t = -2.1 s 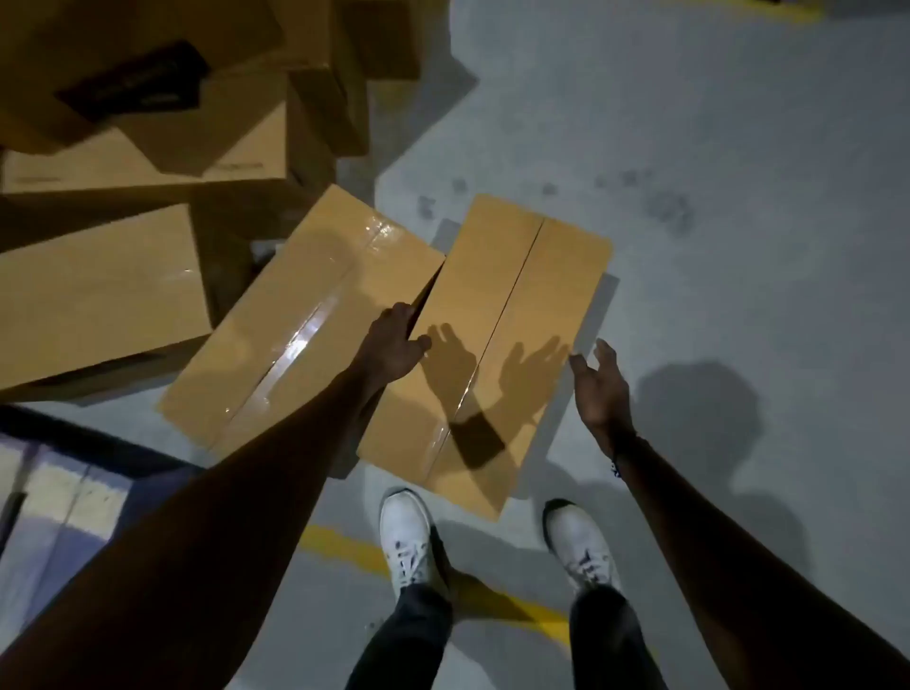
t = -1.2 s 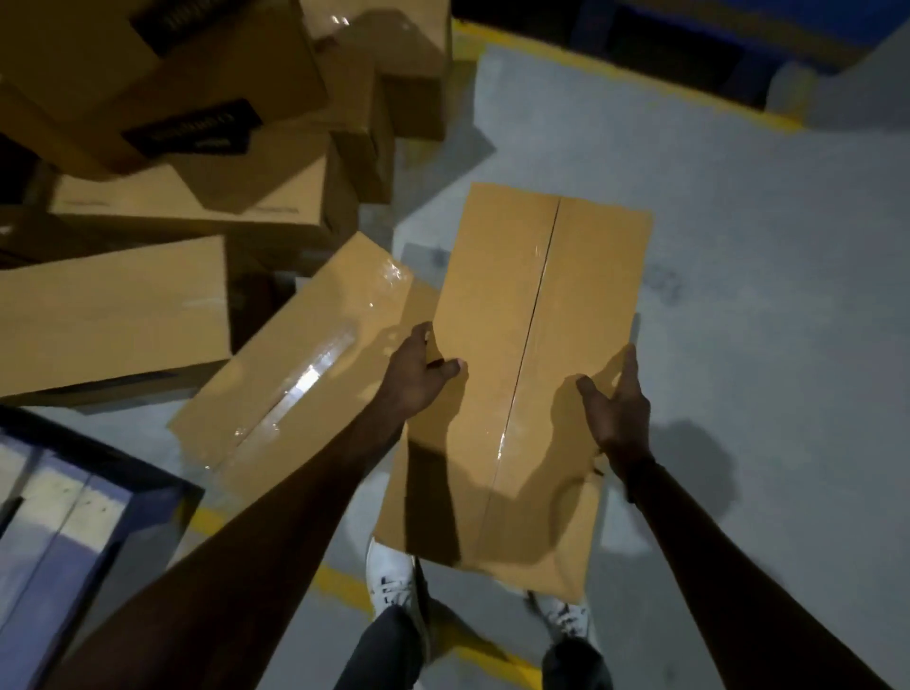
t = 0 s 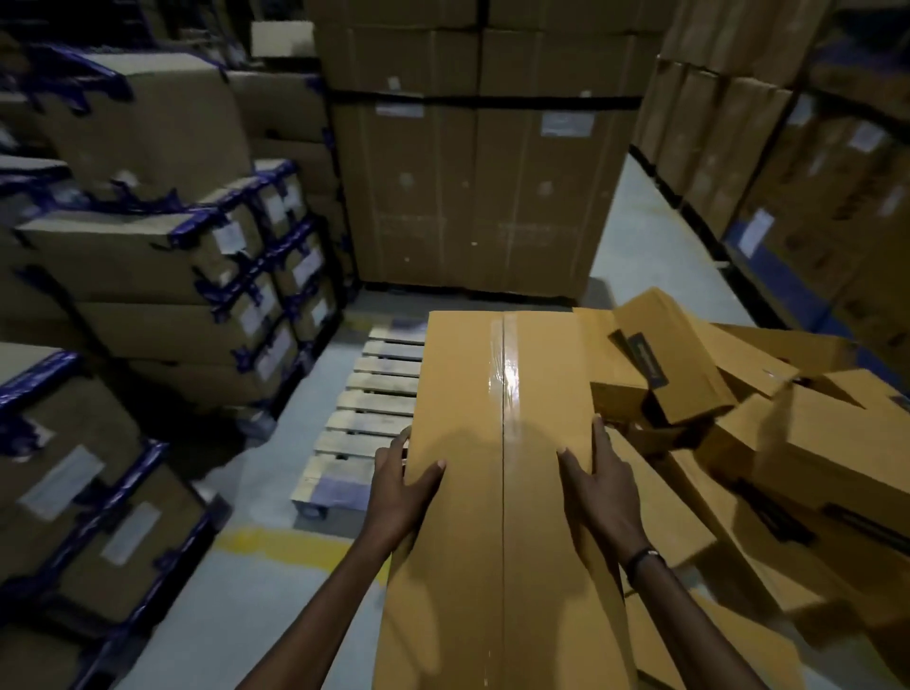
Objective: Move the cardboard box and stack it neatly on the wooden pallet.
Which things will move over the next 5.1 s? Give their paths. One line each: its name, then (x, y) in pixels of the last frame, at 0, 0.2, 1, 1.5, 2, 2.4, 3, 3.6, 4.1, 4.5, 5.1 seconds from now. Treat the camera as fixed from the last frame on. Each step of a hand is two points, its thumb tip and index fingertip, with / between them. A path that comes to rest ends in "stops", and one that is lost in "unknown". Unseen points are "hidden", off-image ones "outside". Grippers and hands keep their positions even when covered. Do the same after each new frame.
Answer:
long taped cardboard box: (505, 498) (428, 465) (367, 337) (356, 285) (368, 254) (392, 264) (421, 313) (428, 335) (429, 338) (430, 338) (427, 329)
left hand: (442, 459)/(414, 425) (364, 423)/(341, 396) (315, 308)/(297, 295) (307, 257)/(300, 250) (325, 227)/(320, 222) (357, 241)/(353, 237) (395, 296)/(390, 292) (405, 320)/(400, 315) (405, 322)/(400, 316) (405, 324)/(399, 319) (404, 345)/(394, 333)
right hand: (562, 448)/(600, 412) (477, 411)/(508, 378) (391, 292)/(407, 274) (374, 248)/(395, 238) (382, 223)/(402, 214) (404, 235)/(418, 229) (431, 293)/(441, 288) (439, 318)/(449, 313) (439, 319)/(449, 314) (438, 320)/(449, 316) (437, 342)/(447, 336)

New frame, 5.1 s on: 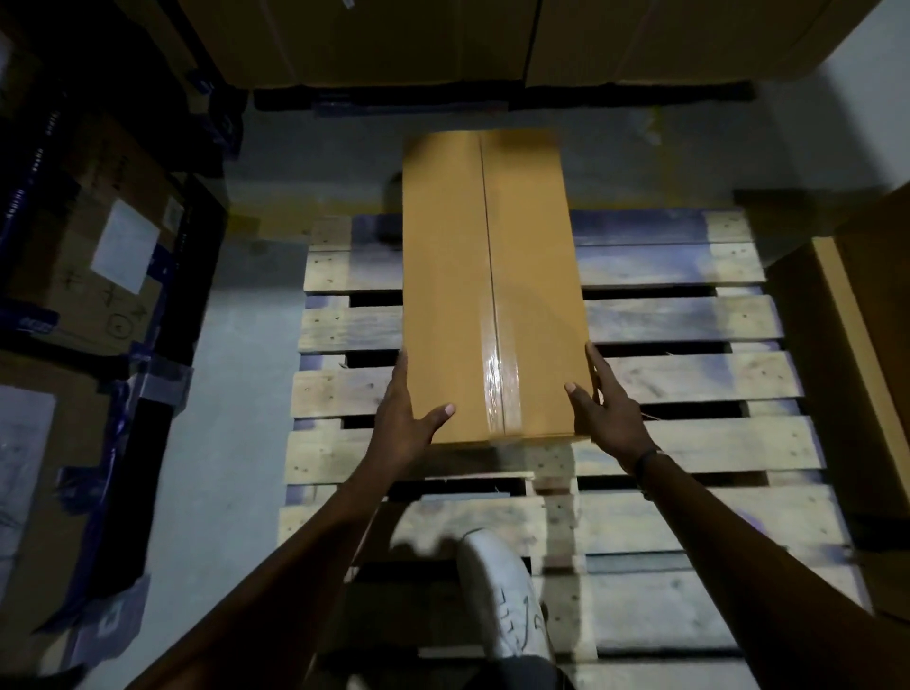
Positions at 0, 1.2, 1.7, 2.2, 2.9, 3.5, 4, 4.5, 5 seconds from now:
long taped cardboard box: (492, 285) (491, 285) (475, 299) stops
left hand: (454, 405)/(402, 348) (450, 420)/(402, 362) (438, 469)/(404, 417) unknown
right hand: (571, 381)/(592, 342) (580, 403)/(602, 364) (625, 453)/(635, 410) unknown

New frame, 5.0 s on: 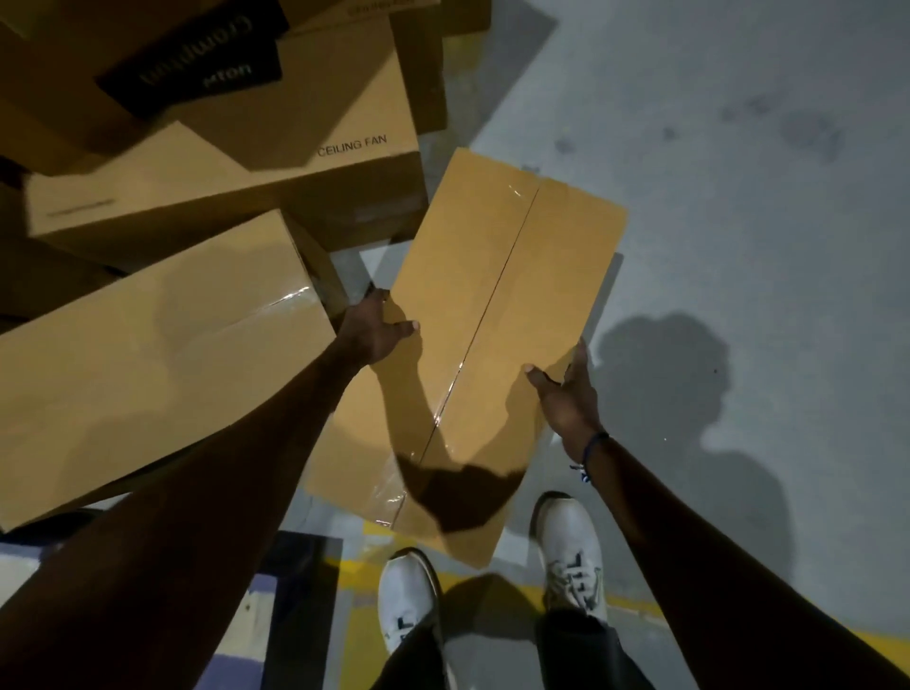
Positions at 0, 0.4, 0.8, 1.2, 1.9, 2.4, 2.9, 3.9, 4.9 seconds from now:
long taped cardboard box: (469, 353) (501, 325) (526, 251) hidden hidden hidden hidden outside outside
left hand: (420, 320)/(388, 292) (378, 304)/(354, 233) unknown
right hand: (529, 364)/(583, 339) (626, 278)/(705, 216) unknown

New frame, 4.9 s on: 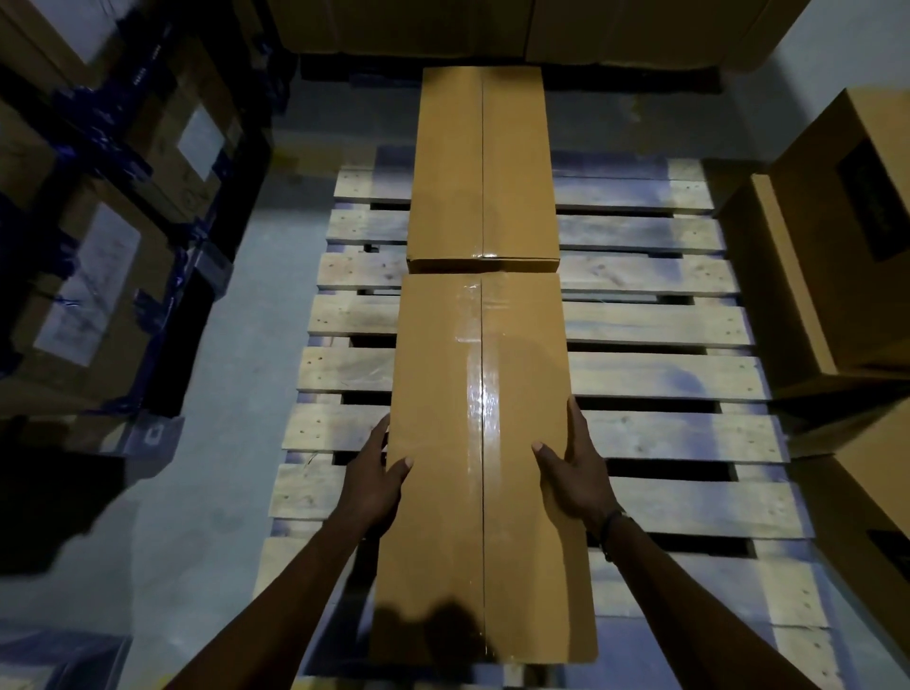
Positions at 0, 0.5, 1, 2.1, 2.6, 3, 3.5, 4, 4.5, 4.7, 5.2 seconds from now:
long taped cardboard box: (483, 458) (482, 447) (483, 433) (474, 440) stops

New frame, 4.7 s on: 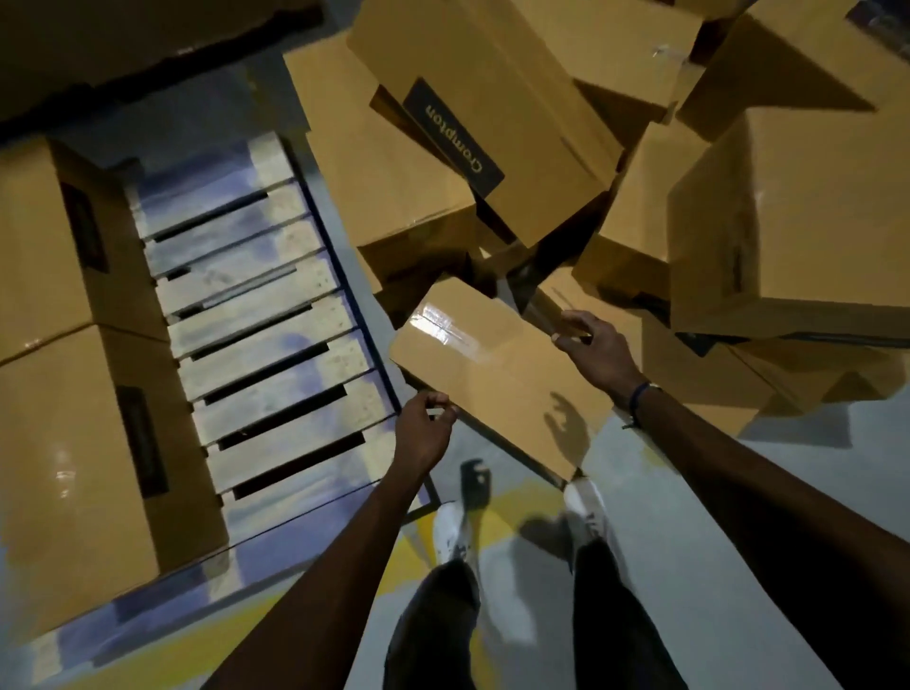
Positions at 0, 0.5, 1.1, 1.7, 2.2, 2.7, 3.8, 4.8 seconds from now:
long taped cardboard box: (500, 378) (500, 378) (496, 385) (438, 403) (234, 442) (8, 456) outside (161, 182)
left hand: (452, 406)/(447, 402) (488, 398)/(451, 404) (488, 405)/(448, 405) (403, 441)/(349, 453) (49, 518)/(26, 527) outside outside (92, 180)/(56, 167)
right hand: (554, 340)/(560, 319) (539, 342)/(544, 321) (537, 356)/(535, 335) (488, 369)/(484, 333) (252, 415)/(246, 339) outside outside (189, 154)/(205, 119)

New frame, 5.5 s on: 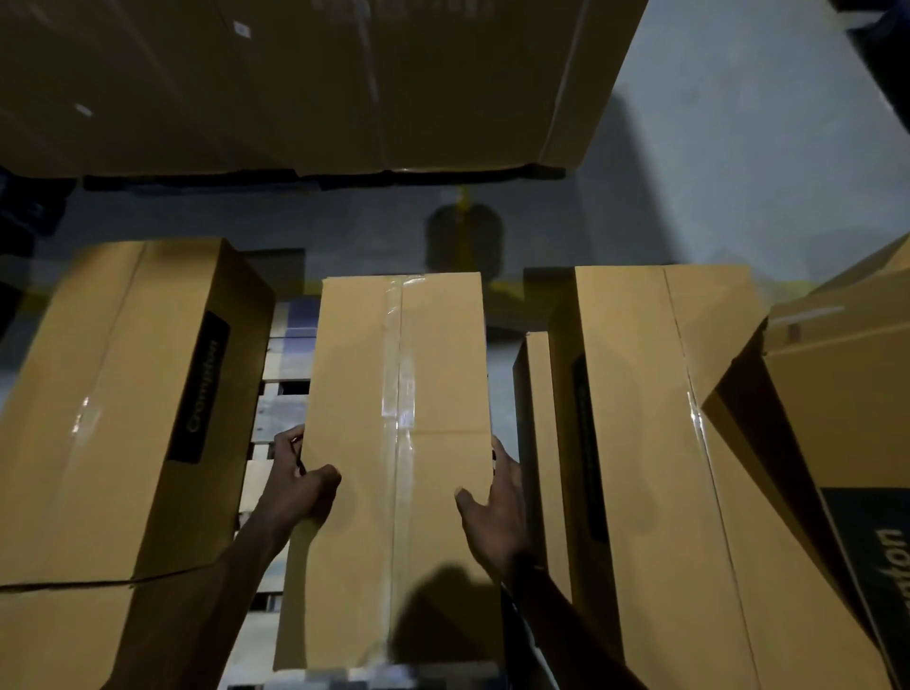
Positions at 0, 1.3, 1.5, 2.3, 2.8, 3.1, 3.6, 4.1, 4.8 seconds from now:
long taped cardboard box: (401, 462) (408, 489) (406, 489) (395, 507) (395, 507) (395, 507) (395, 507) hidden hidden
left hand: (333, 477)/(311, 434) (351, 506)/(312, 458) (350, 516)/(311, 469) unknown
right hand: (458, 491)/(495, 436) (481, 535)/(510, 476) (483, 544)/(510, 483) unknown

